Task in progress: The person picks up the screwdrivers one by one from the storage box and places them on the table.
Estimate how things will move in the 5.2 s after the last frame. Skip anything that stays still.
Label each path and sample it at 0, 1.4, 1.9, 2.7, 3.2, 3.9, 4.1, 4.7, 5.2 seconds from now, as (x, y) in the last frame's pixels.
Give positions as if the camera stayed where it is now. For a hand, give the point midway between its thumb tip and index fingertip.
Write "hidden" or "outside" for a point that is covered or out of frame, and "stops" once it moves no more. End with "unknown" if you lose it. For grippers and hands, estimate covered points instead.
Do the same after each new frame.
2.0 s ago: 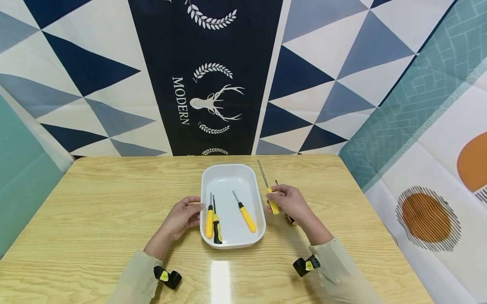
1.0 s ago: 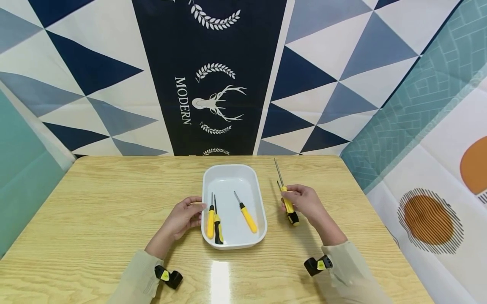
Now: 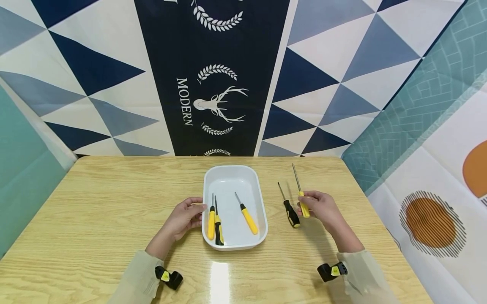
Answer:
long yellow-handled screwdriver: (301, 193) (305, 198) (306, 199) (306, 201) stops
right hand: (308, 194) (314, 199) (313, 201) (313, 204) unknown

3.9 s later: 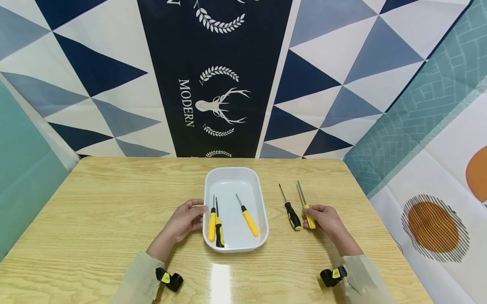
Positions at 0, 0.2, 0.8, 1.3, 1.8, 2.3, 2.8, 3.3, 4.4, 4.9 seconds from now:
long yellow-handled screwdriver: (306, 205) (306, 206) (306, 207) (304, 206) (303, 209) (302, 208) (301, 210) (298, 207) (298, 196) (298, 196)
right hand: (314, 208) (314, 208) (314, 210) (313, 211) (313, 212) (313, 213) (312, 212) (312, 212) (308, 201) (296, 199)

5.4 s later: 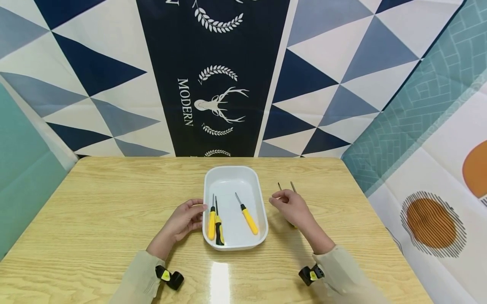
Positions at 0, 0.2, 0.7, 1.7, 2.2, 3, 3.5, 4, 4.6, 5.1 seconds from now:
right hand: (280, 198) (275, 197) (250, 202) (219, 211) (217, 212) (217, 211) (219, 211) (220, 215) stops

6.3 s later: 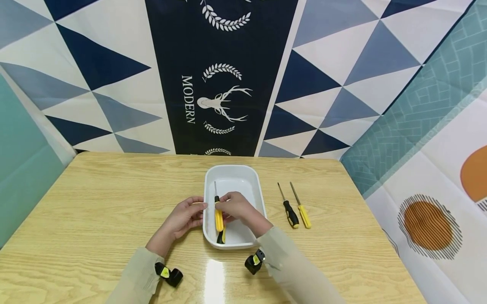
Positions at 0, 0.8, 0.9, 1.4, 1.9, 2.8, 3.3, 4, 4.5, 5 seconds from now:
yellow screwdriver with black collar: (218, 208) (227, 201) (227, 200) (240, 201) (244, 203) (254, 199) (261, 199) (275, 197) (288, 195) (294, 196)
right hand: (226, 206) (234, 199) (234, 199) (235, 200) (243, 199) (256, 196) (262, 195) (277, 193) (289, 190) (296, 191)

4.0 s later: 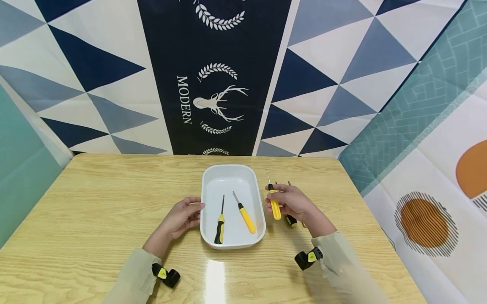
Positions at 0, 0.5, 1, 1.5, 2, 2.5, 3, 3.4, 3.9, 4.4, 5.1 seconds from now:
yellow screwdriver with black collar: (272, 196) (285, 193) (291, 193) (298, 195) (306, 195) (310, 198) (311, 198) (313, 199) (314, 202) (314, 202) (311, 201)
right hand: (274, 192) (287, 189) (294, 189) (301, 191) (307, 191) (310, 193) (312, 196) (313, 198) (317, 199) stops

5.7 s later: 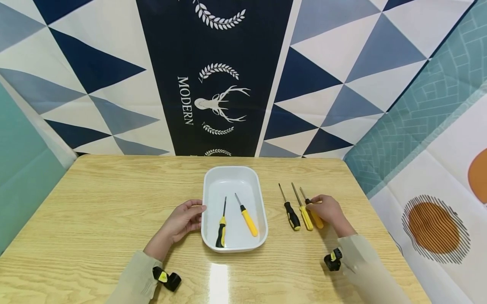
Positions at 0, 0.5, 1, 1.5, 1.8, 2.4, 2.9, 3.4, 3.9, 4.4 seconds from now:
left hand: (213, 207) (214, 207) (213, 206) (206, 205) (201, 204) (193, 205) (195, 205) (196, 206) (198, 206) (212, 201)
right hand: (318, 205) (318, 200) (312, 196) (306, 196) (299, 195) (281, 197) (274, 200) (270, 201) stops

